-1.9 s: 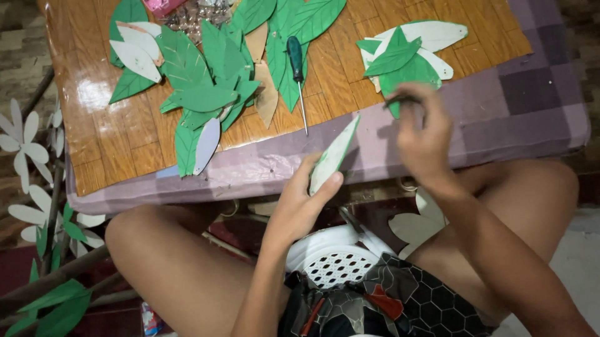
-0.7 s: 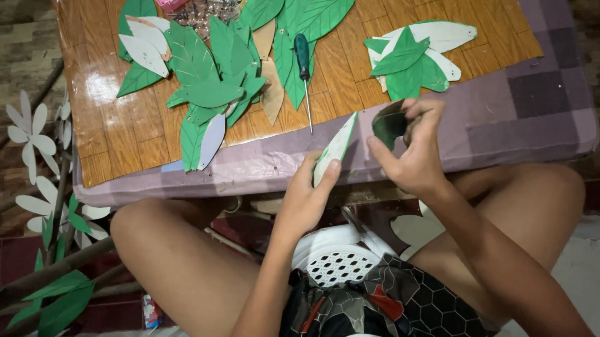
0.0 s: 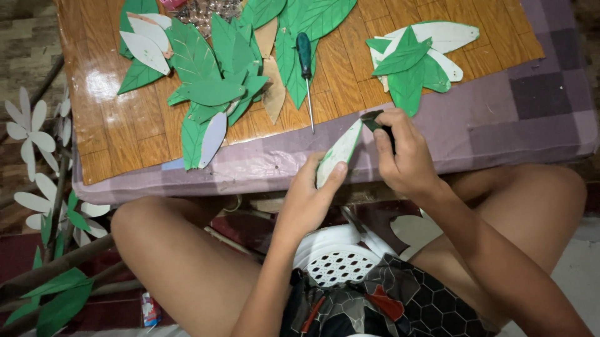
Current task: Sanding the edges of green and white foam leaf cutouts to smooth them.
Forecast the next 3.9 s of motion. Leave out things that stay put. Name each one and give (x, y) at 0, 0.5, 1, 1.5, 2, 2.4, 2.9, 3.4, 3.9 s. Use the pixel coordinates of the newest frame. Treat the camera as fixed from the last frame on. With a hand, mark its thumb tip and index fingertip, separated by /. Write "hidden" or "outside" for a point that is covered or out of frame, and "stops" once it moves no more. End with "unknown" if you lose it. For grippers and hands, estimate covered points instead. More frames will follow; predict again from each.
dark folded sandpaper: (380, 127) (381, 128) (382, 134) (382, 127) (390, 112) (349, 132) (358, 133) (349, 137) (339, 141)
large green and white foam leaf: (338, 155) (339, 156) (341, 156) (337, 153) (342, 156) (332, 162) (326, 171) stops
left hand: (349, 162)/(338, 156) (349, 162)/(336, 155) (350, 163)/(336, 157) (345, 161)/(335, 156) (341, 159)/(336, 160) (335, 158)/(331, 163) (330, 149)/(330, 157) (334, 150)/(332, 153) (322, 156)/(333, 166)
right hand: (381, 128)/(377, 125) (370, 132)/(380, 107) (373, 130)/(373, 125) (364, 131)/(383, 106) (390, 123)/(380, 112) (360, 141)/(344, 132) (362, 158)/(327, 140) (353, 163)/(324, 158) (350, 169)/(316, 159)

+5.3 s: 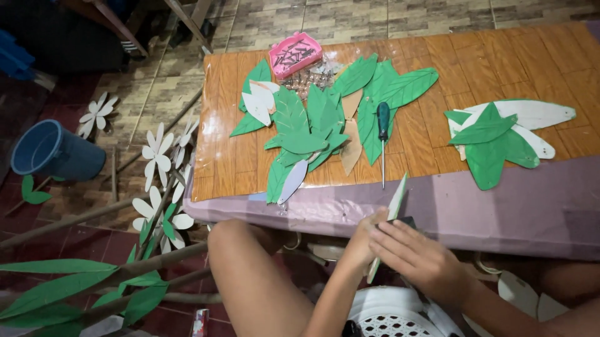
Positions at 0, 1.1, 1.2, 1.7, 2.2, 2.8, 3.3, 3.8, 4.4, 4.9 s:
dark folded sandpaper: (399, 227) (396, 211) (395, 211) (387, 212) (393, 202) (398, 211) (469, 191) (559, 165) (566, 166) (524, 169)
large green and white foam leaf: (391, 217) (383, 225) (370, 207) (376, 220) (382, 223) (388, 215) (395, 225) (404, 202) (449, 111) (449, 111)
left hand: (388, 215)/(399, 226) (377, 207)/(388, 215) (365, 199)/(370, 203) (362, 202)/(373, 210) (371, 202)/(387, 209) (383, 213)/(393, 215) (383, 209)/(391, 214) (404, 201)/(396, 190) (344, 167)/(324, 153) (291, 181)/(290, 179)
right hand: (395, 261)/(370, 246) (413, 233)/(382, 221) (391, 250)/(367, 244) (390, 231)/(373, 224) (400, 225)/(374, 214) (384, 228)/(372, 224) (524, 163)/(502, 132) (557, 172)/(565, 141) (563, 171)/(579, 136) (521, 172)/(528, 148)

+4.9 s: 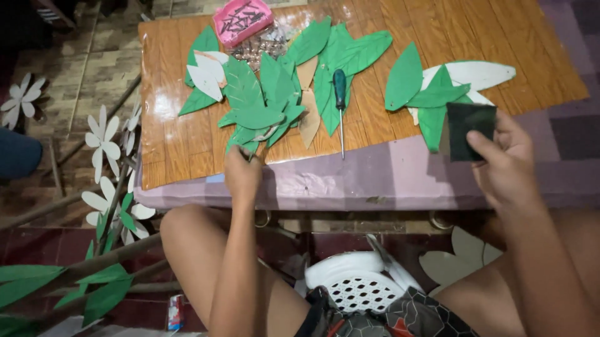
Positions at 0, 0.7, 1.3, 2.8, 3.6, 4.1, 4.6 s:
dark folded sandpaper: (471, 132) (370, 182) (366, 184) (374, 187) (373, 189) (382, 186) (372, 187)
small green and lavender-white foam leaf: (246, 154) (344, 180) (344, 188) (347, 188) (344, 198) (354, 203) (345, 191)
left hand: (250, 161)/(249, 158) (347, 182)/(350, 180) (350, 184)/(352, 185) (364, 190)/(360, 188) (354, 196)/(355, 198) (372, 204)/(365, 188) (342, 176)/(350, 185)
right hand: (468, 136)/(475, 111) (372, 179)/(367, 169) (367, 180)/(365, 164) (360, 188)/(361, 179) (359, 193)/(371, 175) (366, 187)/(370, 180) (368, 175)/(365, 170)

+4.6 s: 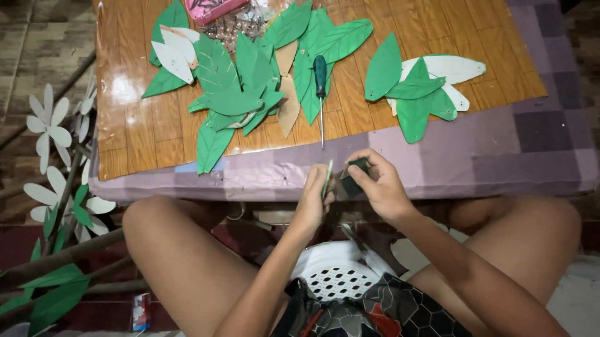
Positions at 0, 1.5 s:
dark folded sandpaper: (354, 177) (341, 173)
small green and lavender-white foam leaf: (327, 181) (326, 193)
right hand: (351, 165)/(348, 159) (331, 187)/(335, 161)

